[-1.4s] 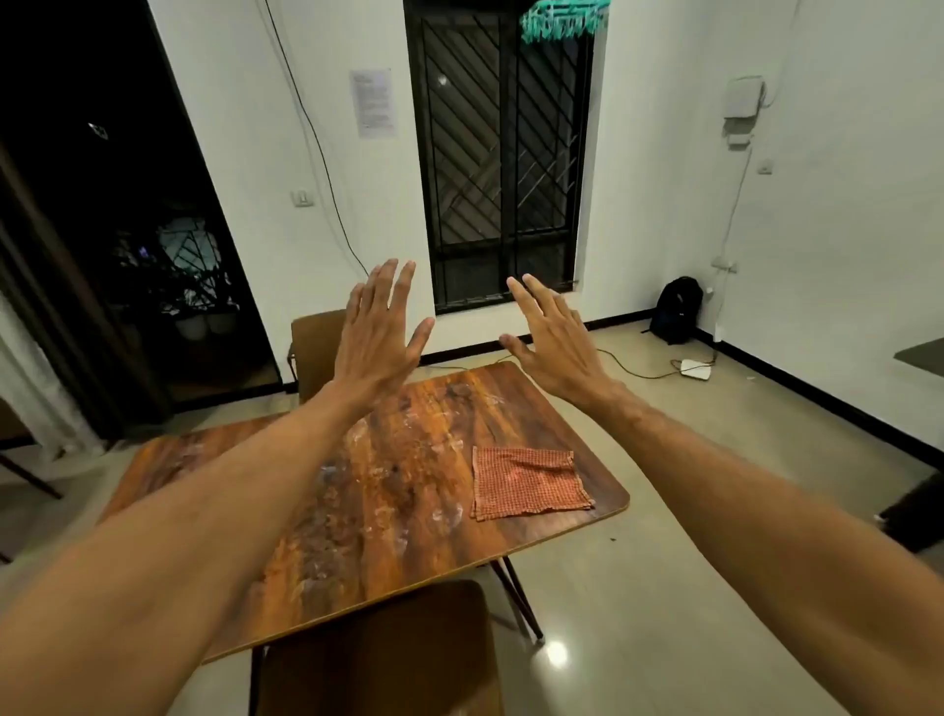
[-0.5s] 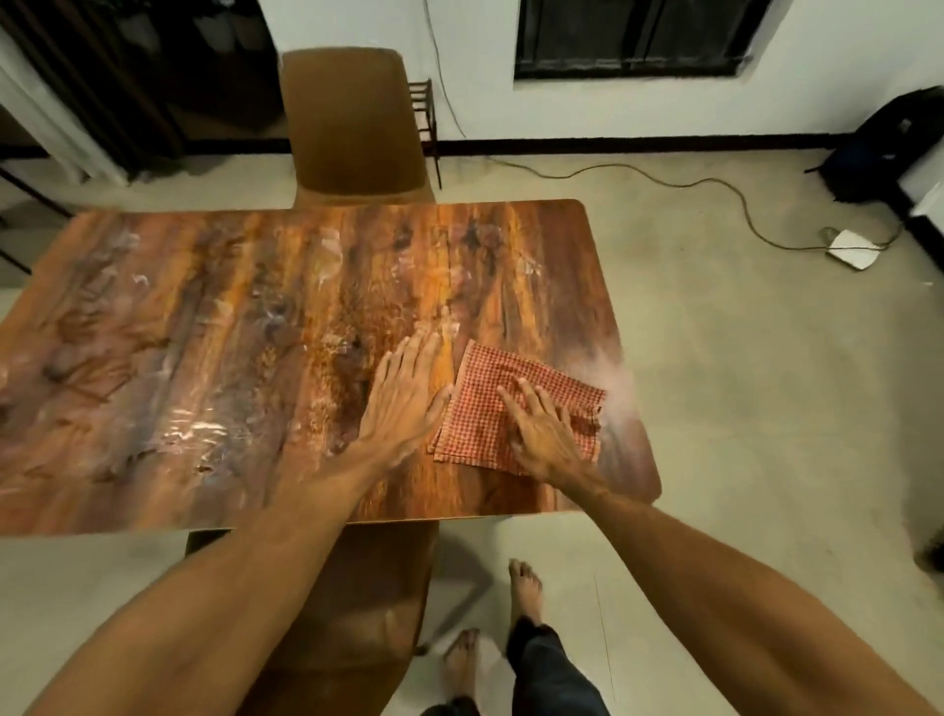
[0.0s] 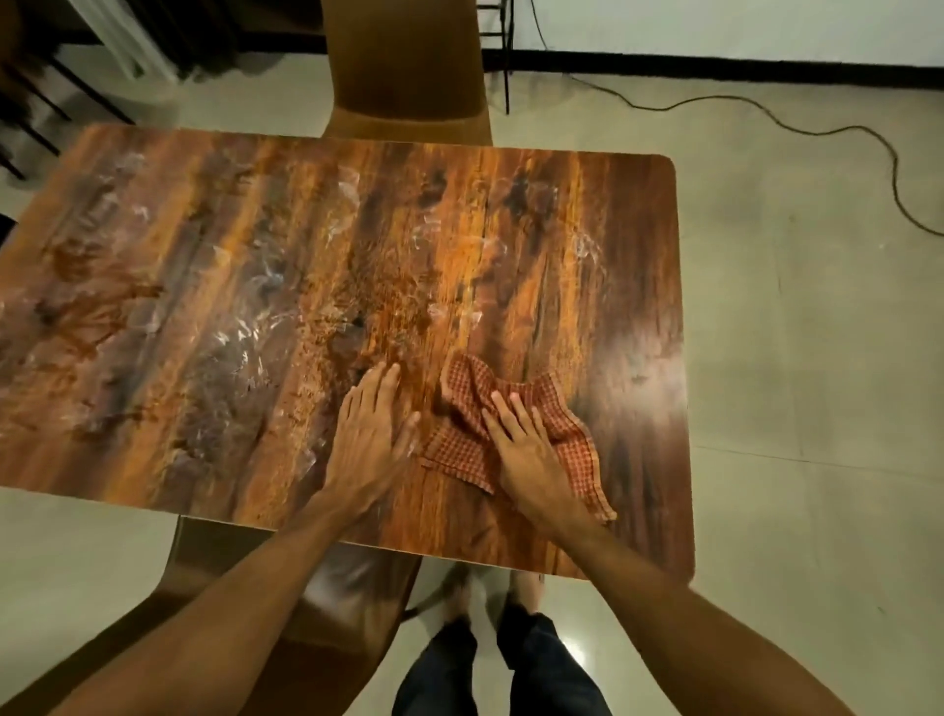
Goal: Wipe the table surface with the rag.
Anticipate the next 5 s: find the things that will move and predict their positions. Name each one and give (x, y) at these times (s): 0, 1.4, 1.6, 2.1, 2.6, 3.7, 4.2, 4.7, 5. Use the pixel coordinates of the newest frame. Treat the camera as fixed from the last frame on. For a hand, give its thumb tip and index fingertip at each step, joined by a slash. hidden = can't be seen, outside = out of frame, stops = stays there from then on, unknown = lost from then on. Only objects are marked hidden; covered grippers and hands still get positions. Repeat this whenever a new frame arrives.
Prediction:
red checkered rag: (515, 435) (357, 457) (495, 394) (596, 430) (550, 405) (450, 318) (538, 281) (548, 229) (541, 278)
left hand: (415, 411)/(393, 368) (245, 415)/(226, 385) (294, 396)/(276, 361) (439, 406)/(424, 366) (475, 391)/(458, 349) (339, 277)/(325, 254) (368, 260)/(356, 242) (416, 240)/(400, 217) (435, 238)/(415, 219)
right hand: (500, 450)/(490, 403) (333, 476)/(326, 440) (477, 393)/(491, 359) (566, 426)/(583, 391) (520, 404)/(527, 364) (433, 321)/(431, 293) (518, 281)/(531, 255) (525, 231)/(536, 206) (516, 281)/(520, 253)

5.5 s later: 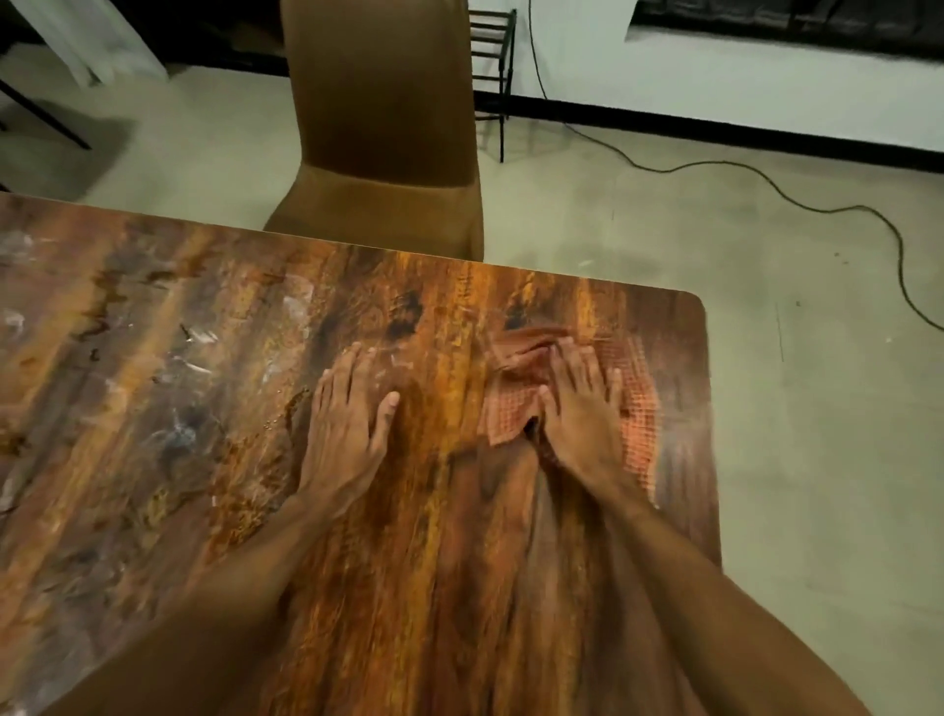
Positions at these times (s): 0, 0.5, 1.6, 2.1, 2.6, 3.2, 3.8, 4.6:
red checkered rag: (572, 402) (449, 331) (447, 362) (655, 329) (639, 436) (362, 561) (276, 628) outside
left hand: (388, 392)/(369, 353) (261, 363)/(245, 326) (324, 345)/(312, 308) (471, 343)/(455, 303) (475, 397)/(455, 349) (215, 580)/(195, 525) outside outside
right hand: (539, 388)/(550, 350) (425, 327)/(439, 293) (427, 357)/(435, 324) (630, 322)/(646, 290) (601, 428)/(609, 386) (329, 582)/(323, 527) (241, 650)/(263, 587) outside

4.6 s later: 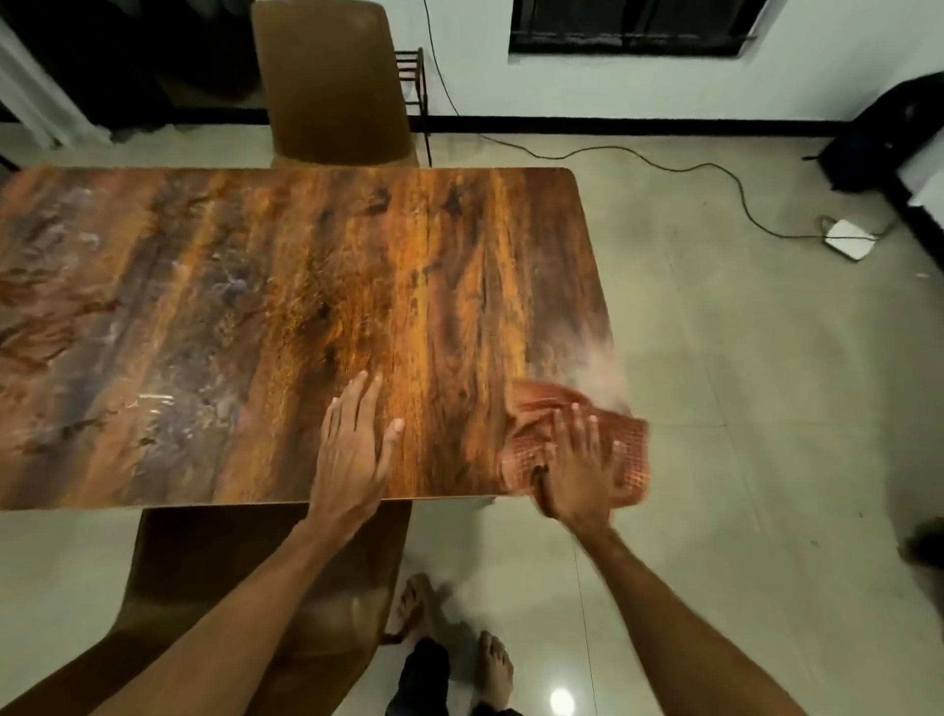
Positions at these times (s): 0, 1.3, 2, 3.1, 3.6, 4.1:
red checkered rag: (572, 443) (295, 366) (318, 284) (516, 192) (533, 212) (474, 228)
left hand: (395, 419)/(376, 379) (142, 408)/(112, 391) (245, 283)/(223, 270) (359, 199)/(347, 185) unknown
right hand: (555, 443)/(568, 408) (269, 371)/(260, 344) (291, 295)/(286, 280) (504, 179)/(514, 162) (514, 210)/(517, 193) (451, 223)/(446, 205)

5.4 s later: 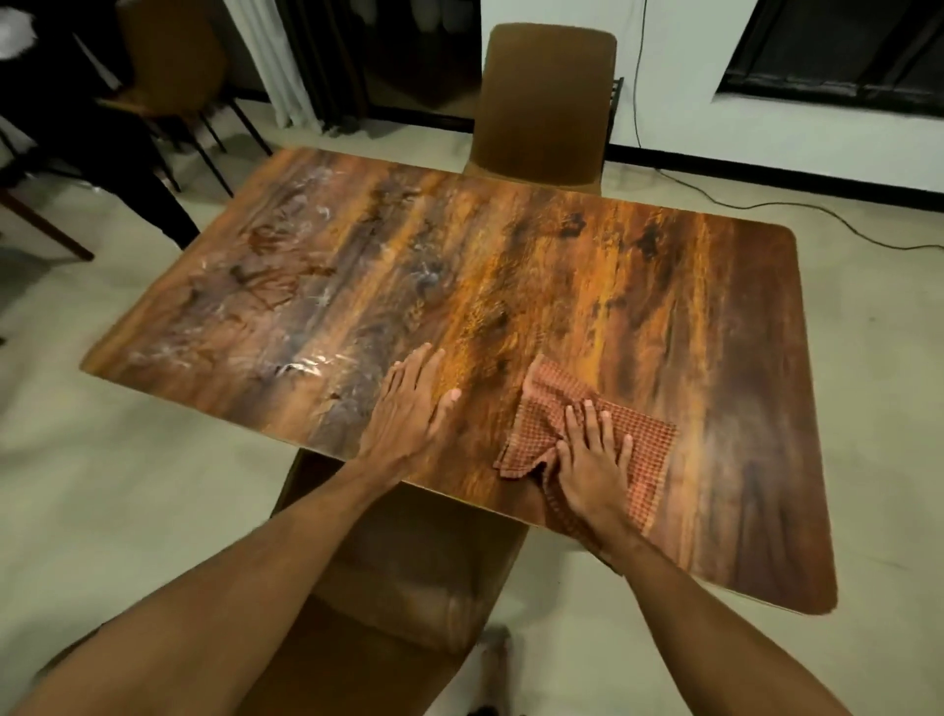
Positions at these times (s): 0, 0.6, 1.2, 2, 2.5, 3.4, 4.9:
red checkered rag: (586, 446) (432, 440) (302, 394) (268, 334) (259, 296) (201, 355) (238, 308)
left hand: (453, 390)/(440, 353) (289, 396)/(294, 361) (183, 358)/(196, 329) (156, 290)/(171, 272) (158, 243)/(178, 228) (222, 252)/(248, 238) (174, 246)/(207, 238)
right hand: (565, 442)/(575, 408) (401, 433)/(420, 401) (286, 386)/(306, 357) (252, 323)/(270, 300) (243, 290)/(272, 277) (164, 350)/(205, 326) (220, 301)/(254, 286)

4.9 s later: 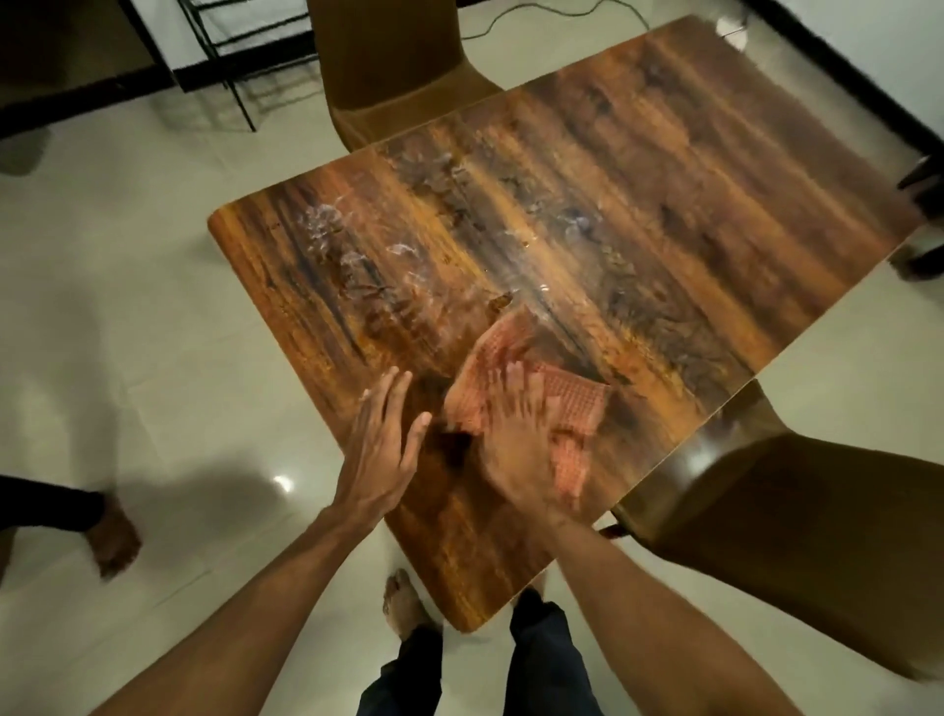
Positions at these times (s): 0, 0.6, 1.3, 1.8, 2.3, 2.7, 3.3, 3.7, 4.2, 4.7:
red checkered rag: (524, 402) (610, 325) (479, 296) (442, 290) (454, 309) (454, 306) (628, 223) (612, 185) (516, 166) (396, 203)
left hand: (425, 412)/(409, 376) (531, 314)/(507, 285) (427, 287)/(401, 264) (350, 311)/(324, 287) (307, 308)/(296, 282) (363, 293)/(351, 267) (531, 216)/(505, 197) (528, 184)/(504, 161) (451, 193)/(421, 176) (362, 207)/(332, 189)
right hand: (486, 420)/(496, 372) (593, 314)/(586, 289) (459, 309)/(438, 285) (420, 287)/(414, 257) (425, 302)/(437, 274) (419, 309)/(422, 275) (613, 219)/(620, 189) (586, 181)/(593, 149) (484, 174)/(480, 147) (378, 211)/(360, 188)

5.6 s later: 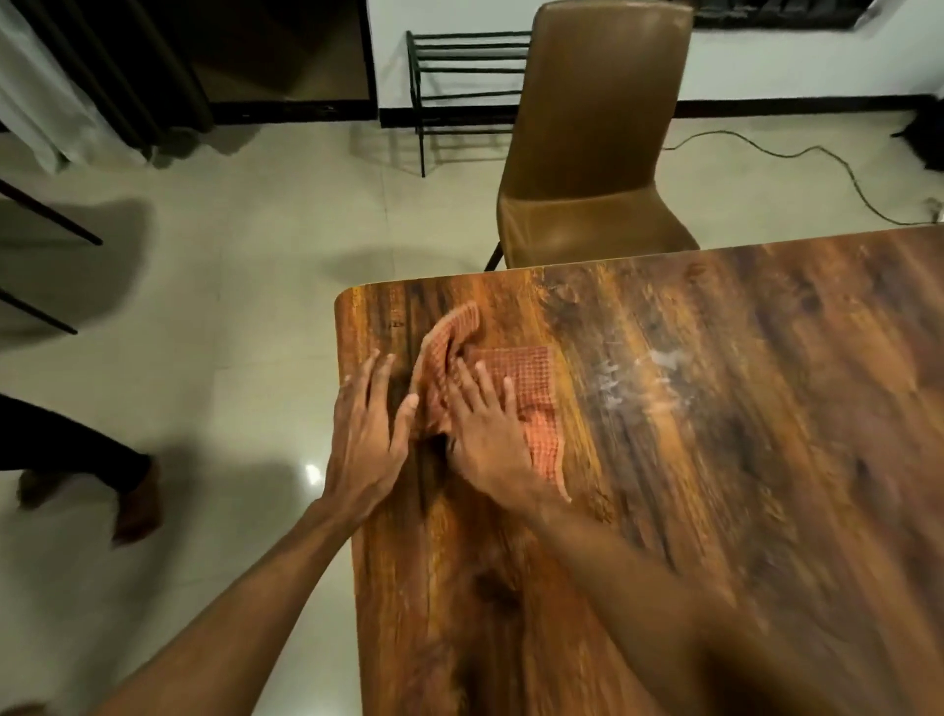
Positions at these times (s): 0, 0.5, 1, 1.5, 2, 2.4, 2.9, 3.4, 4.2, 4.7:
red checkered rag: (488, 400) (653, 607) (902, 678) (908, 618) (715, 468) (608, 439) (583, 355) (457, 427) (444, 707) outside
left hand: (407, 394)/(389, 357) (597, 526)/(570, 470) (791, 648)/(750, 571) (809, 597)/(784, 532) (704, 479)/(681, 429) (600, 431)/(582, 388) (432, 346)/(430, 306) (389, 361)/(391, 325) (457, 615)/(478, 547) (474, 601)/(510, 550)
right hand: (446, 426)/(451, 378) (629, 613)/(619, 559) (875, 652)/(892, 607) (853, 589)/(879, 551) (685, 474)/(682, 431) (582, 442)/(576, 402) (565, 332)/(589, 307) (413, 421)/(434, 387) (385, 685)/(439, 622) outside/(510, 714)

